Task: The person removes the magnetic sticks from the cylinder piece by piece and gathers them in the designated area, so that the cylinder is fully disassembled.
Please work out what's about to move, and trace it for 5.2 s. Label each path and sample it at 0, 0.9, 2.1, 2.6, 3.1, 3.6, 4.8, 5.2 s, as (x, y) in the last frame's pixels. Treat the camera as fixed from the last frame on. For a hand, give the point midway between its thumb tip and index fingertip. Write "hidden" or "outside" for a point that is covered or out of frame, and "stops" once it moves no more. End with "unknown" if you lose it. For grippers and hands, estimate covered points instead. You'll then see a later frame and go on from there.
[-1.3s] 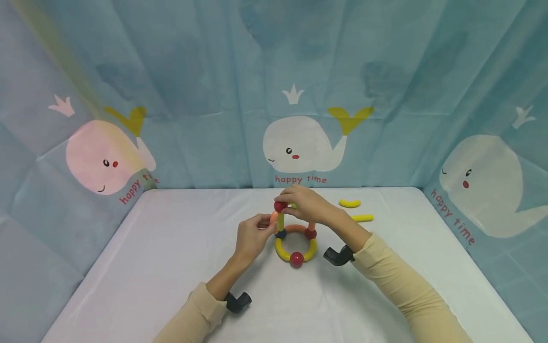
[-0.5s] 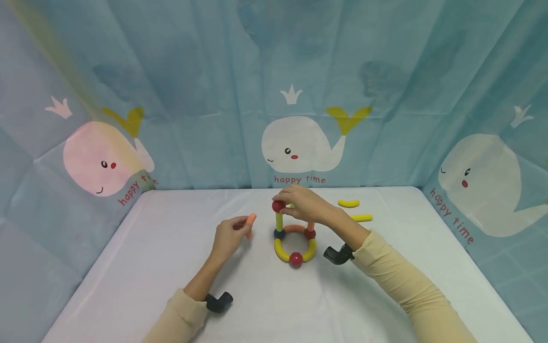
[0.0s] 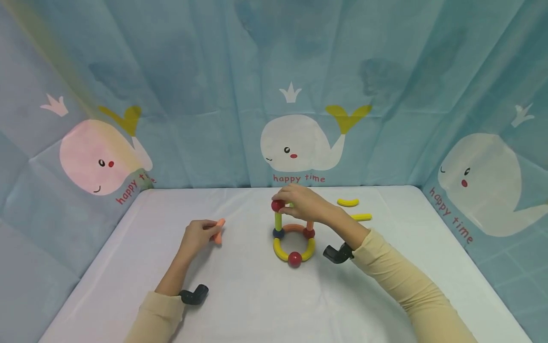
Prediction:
orange curved magnetic stick: (218, 230) (207, 238) hidden (205, 238) stops
left hand: (211, 228) (196, 236) (241, 209) (274, 203) stops
right hand: (271, 209) (271, 210) (280, 190) (282, 200) stops

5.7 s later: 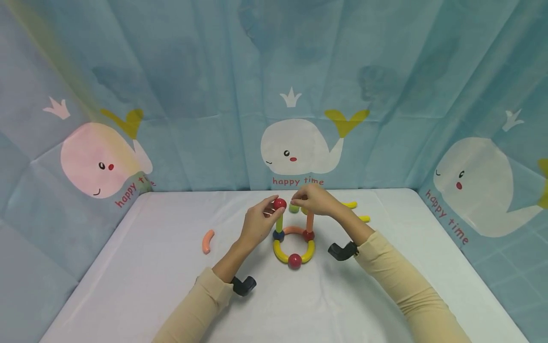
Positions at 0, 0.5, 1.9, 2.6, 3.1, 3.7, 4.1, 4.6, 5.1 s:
yellow curved magnetic stick: hidden hidden (301, 215) (302, 220) (306, 223) (303, 226) (289, 233) (244, 226) (227, 228)
left hand: (276, 204) (277, 205) (302, 224) (300, 220) (303, 222) (299, 226) (285, 231) (238, 224) (222, 228)
right hand: (286, 205) (293, 207) (303, 211) stops

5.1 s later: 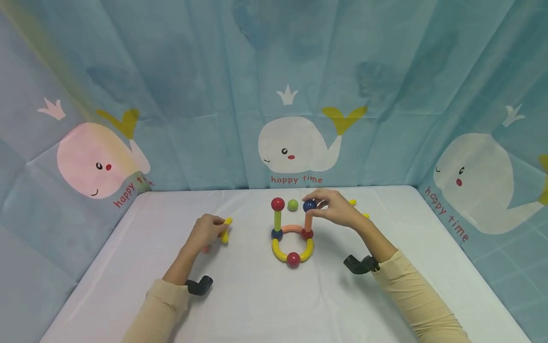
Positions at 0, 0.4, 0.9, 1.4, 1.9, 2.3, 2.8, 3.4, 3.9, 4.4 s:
red magnetic ball: (277, 204) (277, 204) (277, 204) (277, 204) (277, 204) (277, 204) (277, 204) (278, 205) (276, 197) (302, 168)
left hand: (220, 227) (216, 232) (213, 234) (221, 226) (246, 223) (266, 217) (275, 215) stops
right hand: (300, 209) (301, 209) (300, 208) (300, 208) (298, 203) (292, 201) (272, 202) (268, 212) (265, 200) (292, 169)

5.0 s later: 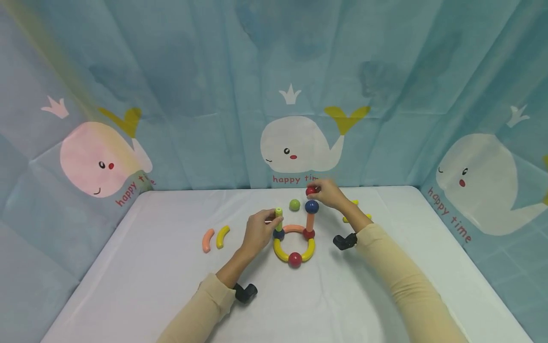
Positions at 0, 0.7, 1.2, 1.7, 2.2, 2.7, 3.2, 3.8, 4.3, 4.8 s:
red magnetic ball: (311, 191) (305, 203) stops
blue magnetic ball: (312, 207) (312, 207) (312, 207) (312, 207) (312, 207) (312, 207) (311, 206) (313, 206) (315, 194) (313, 197)
left hand: (276, 216) (277, 216) (277, 216) (276, 216) (277, 211) (294, 211) (305, 220) (312, 218) stops
right hand: (303, 192) (298, 205) (298, 205) (302, 199) (309, 197) (312, 193) (304, 204) (302, 210) (308, 197) (306, 199)

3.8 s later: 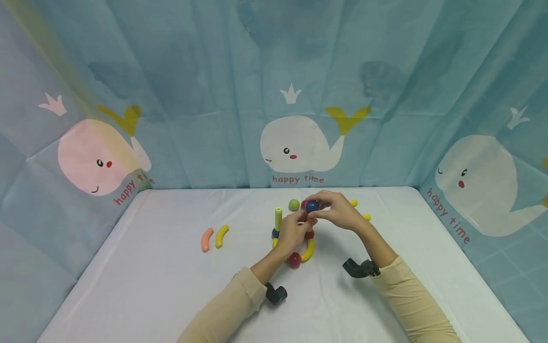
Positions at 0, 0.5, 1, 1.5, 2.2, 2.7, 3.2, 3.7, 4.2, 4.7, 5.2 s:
blue magnetic ball: (313, 206) (315, 194) (313, 198) (316, 196) (319, 197) (318, 202) stops
left hand: (312, 218) (311, 219) (312, 220) (312, 219) (312, 218) (313, 218) (313, 219) (314, 219) (312, 216) (311, 211) (285, 197)
right hand: (302, 210) (308, 197) (305, 199) (308, 196) (311, 198) (310, 203) (310, 204) (311, 204) (314, 202) (318, 201) (311, 197)

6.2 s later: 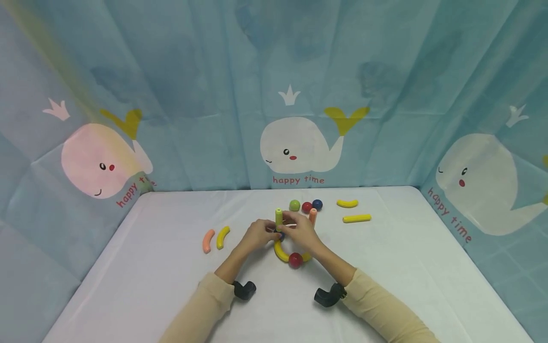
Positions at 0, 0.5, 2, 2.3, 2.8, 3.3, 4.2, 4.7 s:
green straight magnetic stick: (279, 219) (279, 220) (324, 199) (337, 206) (352, 221) (357, 228) (355, 230) hidden
left hand: (274, 234) (276, 236) (276, 235) (277, 235) (277, 235) (277, 235) (277, 234) (295, 230)
right hand: (273, 222) (272, 221) (319, 201) (334, 208) (352, 226) (355, 231) (349, 226) (321, 216)

